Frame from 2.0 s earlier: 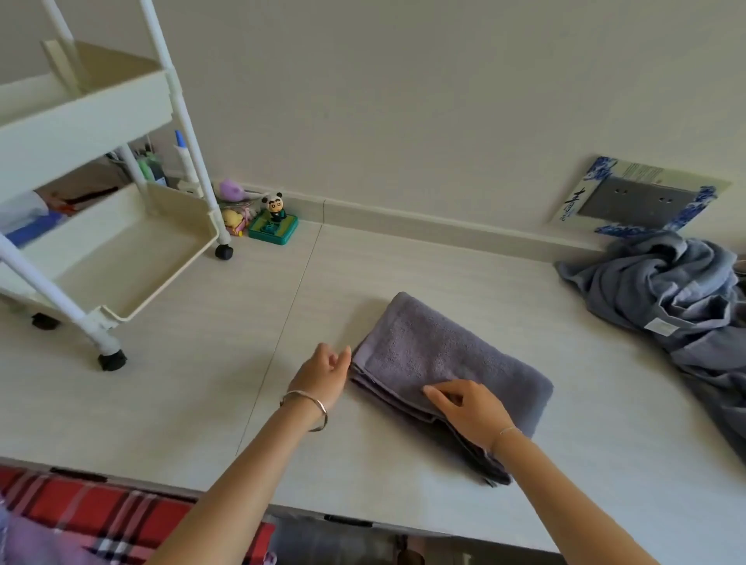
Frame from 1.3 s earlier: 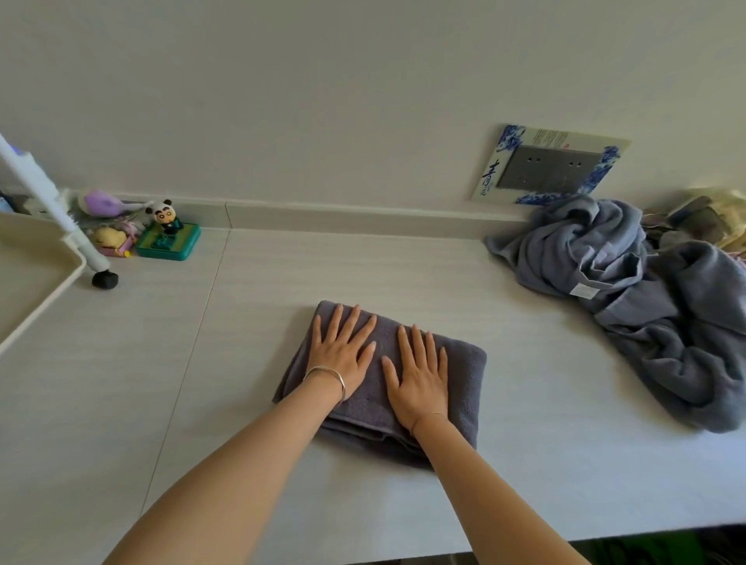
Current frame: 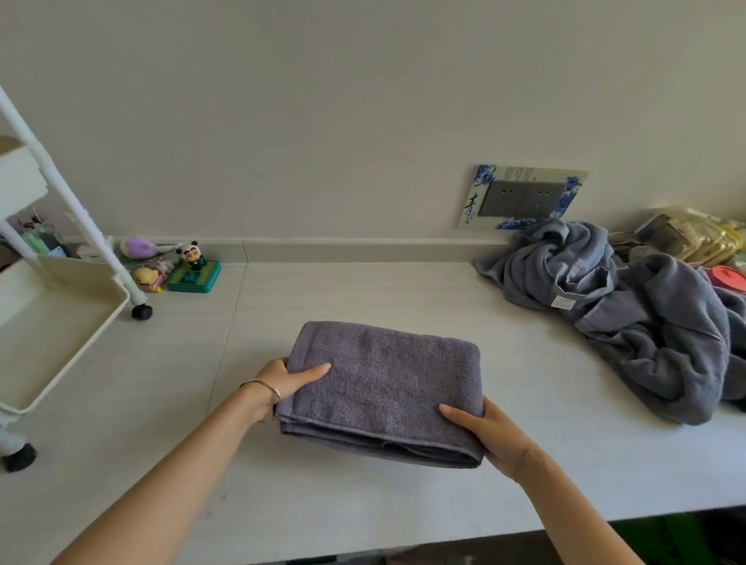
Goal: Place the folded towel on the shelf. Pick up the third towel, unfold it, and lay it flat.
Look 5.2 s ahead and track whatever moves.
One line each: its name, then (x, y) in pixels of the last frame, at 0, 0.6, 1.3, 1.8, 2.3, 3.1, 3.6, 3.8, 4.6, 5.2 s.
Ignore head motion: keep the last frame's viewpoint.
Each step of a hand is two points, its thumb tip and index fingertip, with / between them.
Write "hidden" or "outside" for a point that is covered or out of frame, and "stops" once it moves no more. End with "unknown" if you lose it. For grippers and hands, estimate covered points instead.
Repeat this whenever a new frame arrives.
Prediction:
folded purple-gray towel: (382, 390) (230, 202) outside outside outside outside outside outside hidden hidden
purple-gray towel with white tag: (661, 341) (661, 341) (661, 341) (661, 341) (661, 341) (661, 341) (661, 341) (661, 341) (661, 341) (742, 264)
left hand: (337, 365)/(316, 371) (115, 189)/(115, 205) unknown
right hand: (439, 408)/(443, 395) (330, 182)/(318, 192) outside outside outside outside outside (427, 114)/(444, 73) (595, 277)/(594, 260) (573, 303)/(574, 279)

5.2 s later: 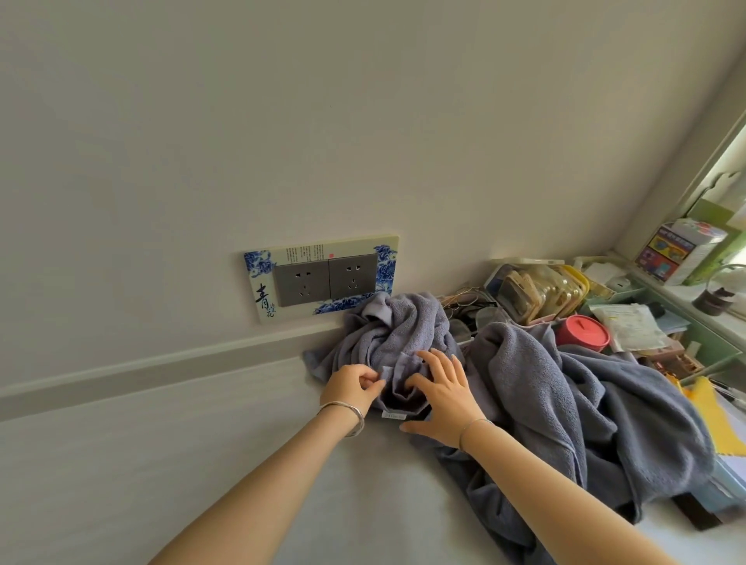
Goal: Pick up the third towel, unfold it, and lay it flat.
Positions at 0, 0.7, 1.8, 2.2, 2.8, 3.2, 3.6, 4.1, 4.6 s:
purple-gray towel with white tag: (527, 410) (445, 509) outside outside outside outside outside outside outside
left hand: (384, 380)/(378, 379) (234, 409)/(233, 419) outside outside outside outside outside outside outside
right hand: (397, 420)/(402, 377) (261, 469)/(284, 469) outside outside outside outside outside outside/(32, 553) outside

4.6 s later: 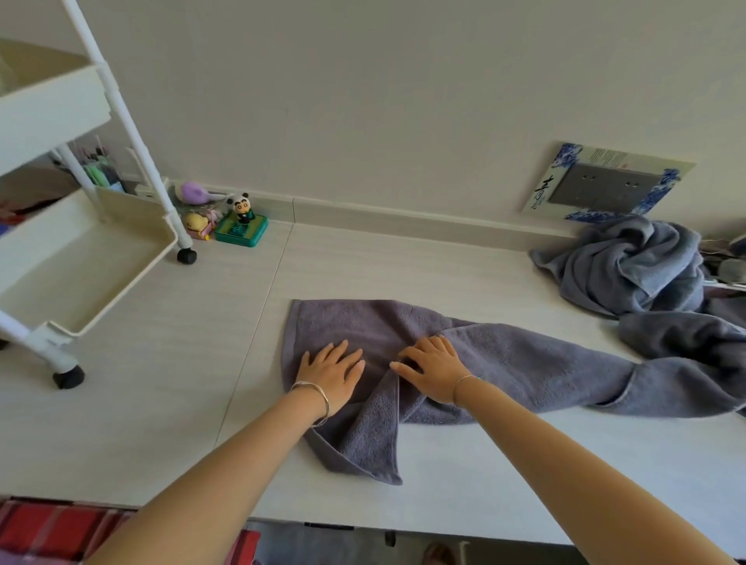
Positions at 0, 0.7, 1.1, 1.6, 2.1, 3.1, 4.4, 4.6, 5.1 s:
purple-gray towel with white tag: (501, 367) (471, 362) (449, 352) (459, 361) (443, 372) (491, 196) (379, 339) (404, 377) (417, 371)
left hand: (358, 361)/(360, 344) (332, 354)/(321, 329) (298, 347)/(295, 319) (445, 340)/(431, 334) (469, 340)/(468, 335) (421, 99)/(416, 84) (476, 387)/(458, 379) (465, 331)/(455, 334) (462, 324)/(451, 326)
right hand: (389, 363)/(399, 363) (389, 366)/(389, 369) (392, 366)/(387, 362) (469, 338)/(462, 332) (467, 367)/(459, 328) (611, 127)/(703, 105) (484, 360)/(488, 362) (557, 320)/(560, 335) (574, 362)/(579, 359)

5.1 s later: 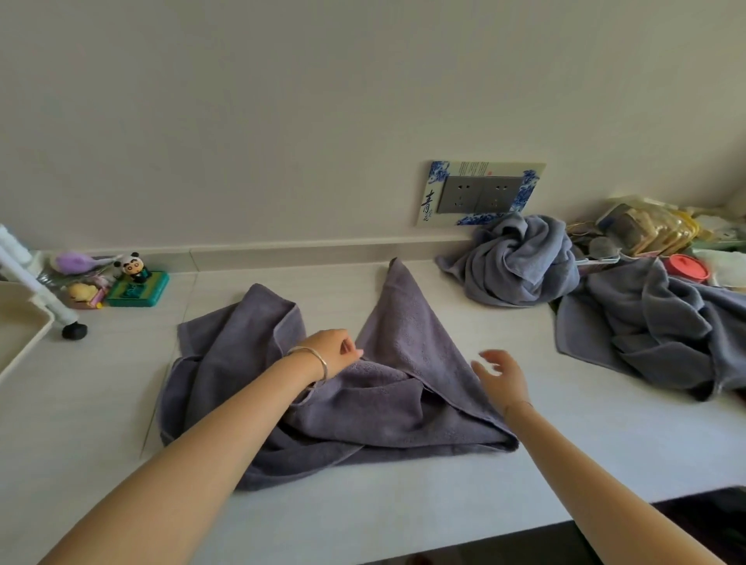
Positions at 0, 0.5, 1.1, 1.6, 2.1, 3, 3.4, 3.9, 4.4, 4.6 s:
purple-gray towel with white tag: (332, 402) (334, 415) (347, 416) (359, 435) (415, 449) (458, 424) (537, 365) (426, 383) stops
left hand: (361, 350)/(353, 353) (362, 327)/(363, 341) (383, 328)/(378, 346) (439, 342)/(432, 371) (476, 325)/(469, 337) (512, 290)/(505, 299) (598, 226)/(597, 223) (551, 319)/(550, 289) (391, 362)/(373, 359) (385, 391)/(371, 379)
right hand: (471, 362)/(476, 358) (380, 351)/(390, 350) (436, 377)/(446, 380) (426, 393)/(443, 383) (616, 366)/(610, 365) (577, 362)/(588, 365) (715, 337)/(720, 341) (667, 349)/(681, 332) (439, 377)/(433, 366) (439, 393)/(436, 370)

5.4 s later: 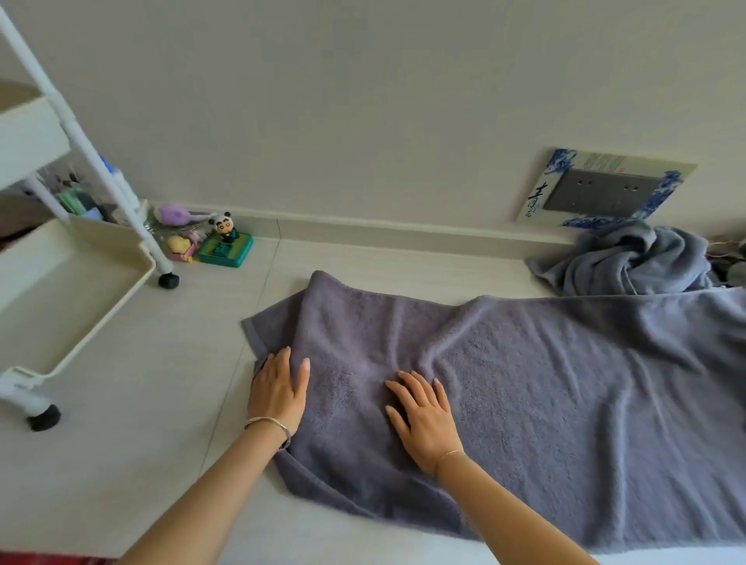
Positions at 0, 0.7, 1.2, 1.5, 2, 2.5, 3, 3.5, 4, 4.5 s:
purple-gray towel with white tag: (513, 408) (488, 400) (484, 394) (474, 396) (436, 399) (441, 399) (441, 399) (441, 399) (441, 399) (470, 393)
left hand: (308, 357)/(285, 349) (248, 362)/(246, 360) (226, 327)/(213, 325) (233, 335)/(234, 340) (210, 360)/(211, 345) (258, 356)/(252, 328) (280, 366)/(275, 335) (495, 387)/(472, 354) (628, 440)/(593, 398) unknown
right hand: (390, 399)/(388, 391) (299, 389)/(305, 364) (322, 382)/(336, 384) (255, 408)/(261, 407) (230, 385)/(232, 374) (289, 385)/(299, 351) (465, 406)/(478, 378) (557, 423)/(547, 384) (695, 451)/(679, 420) outside

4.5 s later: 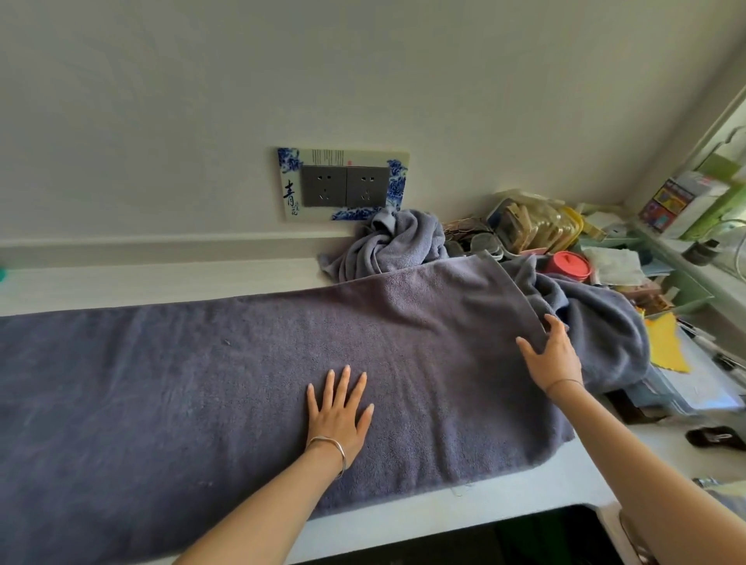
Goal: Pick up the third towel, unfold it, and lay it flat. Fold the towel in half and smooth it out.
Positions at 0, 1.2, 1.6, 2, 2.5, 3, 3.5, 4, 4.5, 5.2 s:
purple-gray towel with white tag: (268, 396) (106, 441) (147, 436) (174, 433) (174, 429) (60, 399) (67, 411) outside (10, 411) (20, 416)
right hand: (518, 340)/(544, 320) (202, 373)/(214, 354) (267, 391)/(284, 373) (196, 418)/(194, 391) (193, 369)/(194, 371) (71, 196)/(59, 198) (28, 319)/(49, 315) outside/(7, 300) (12, 329)/(45, 316) outside

